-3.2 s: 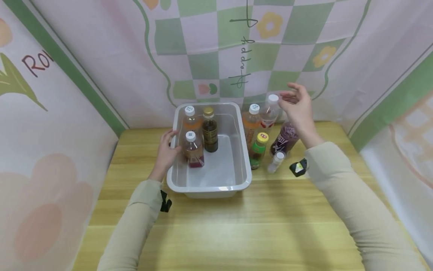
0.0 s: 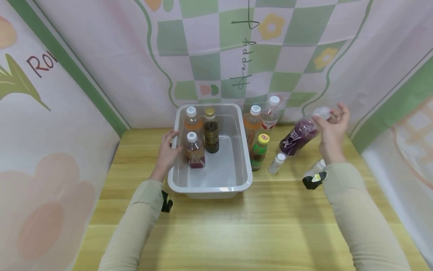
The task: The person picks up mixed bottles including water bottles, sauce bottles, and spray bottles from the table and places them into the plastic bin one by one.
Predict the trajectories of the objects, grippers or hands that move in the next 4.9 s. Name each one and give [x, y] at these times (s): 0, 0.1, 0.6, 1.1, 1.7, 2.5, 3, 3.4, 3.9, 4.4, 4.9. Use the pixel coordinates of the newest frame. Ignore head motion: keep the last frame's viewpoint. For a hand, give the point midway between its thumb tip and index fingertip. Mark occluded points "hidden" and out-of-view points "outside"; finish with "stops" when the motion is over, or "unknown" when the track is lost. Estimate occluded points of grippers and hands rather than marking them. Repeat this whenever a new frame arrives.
purple drink bottle: [302, 133] [303, 131] [310, 121] [312, 114] [286, 114] [236, 130] [225, 136] [222, 138] [220, 142] [216, 145] [216, 145]
right hand: [334, 109] [337, 106] [348, 91] [355, 76] [328, 70] [258, 89] [238, 102] [233, 108] [231, 116] [228, 118] [228, 118]

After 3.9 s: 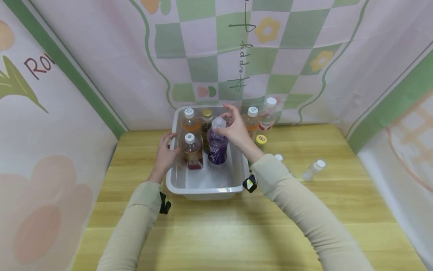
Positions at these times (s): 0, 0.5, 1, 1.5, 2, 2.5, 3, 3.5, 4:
right hand: [229, 117] [226, 119] [225, 120] [223, 121] [221, 123] [220, 125] [228, 119] [245, 111] [265, 115]

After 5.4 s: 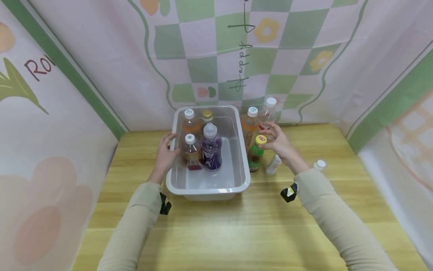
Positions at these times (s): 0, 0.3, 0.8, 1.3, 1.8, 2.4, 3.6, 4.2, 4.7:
green-label sauce bottle with yellow cap: [256, 153] [256, 153] [256, 153] [256, 154] [256, 155] [256, 154] [263, 144] [263, 126] [237, 116]
right hand: [272, 134] [271, 135] [271, 135] [271, 135] [270, 135] [272, 134] [285, 119] [288, 92] [262, 79]

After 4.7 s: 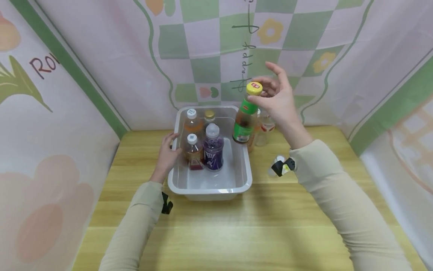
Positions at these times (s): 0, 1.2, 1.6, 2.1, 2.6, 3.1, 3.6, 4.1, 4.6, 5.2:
green-label sauce bottle with yellow cap: [246, 115] [231, 125] [229, 129] [227, 134] [226, 138] stops
right hand: [266, 80] [244, 99] [242, 105] [239, 112] [239, 117] [238, 118] [237, 119] [236, 119] [238, 114] [252, 99]

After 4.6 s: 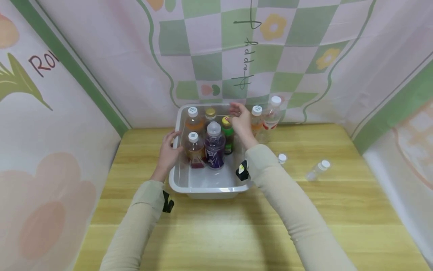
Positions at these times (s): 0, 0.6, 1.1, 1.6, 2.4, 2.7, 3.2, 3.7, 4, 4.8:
right hand: [239, 112] [254, 97] [270, 94] [278, 100] [274, 106] [271, 106] [268, 105] [266, 107] [265, 109] [275, 102]

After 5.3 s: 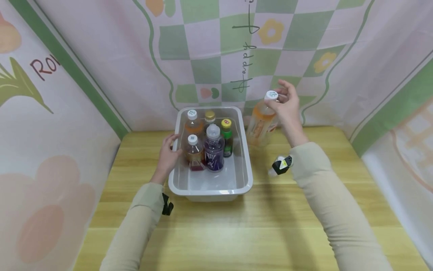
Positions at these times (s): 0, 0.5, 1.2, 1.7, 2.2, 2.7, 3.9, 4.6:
orange drink bottle with white cap: [262, 120] [269, 112] [250, 117] [227, 132] [207, 150] [200, 158] [197, 168] [195, 169]
right hand: [281, 92] [292, 75] [268, 75] [237, 92] [211, 116] [202, 131] [200, 146] [198, 148]

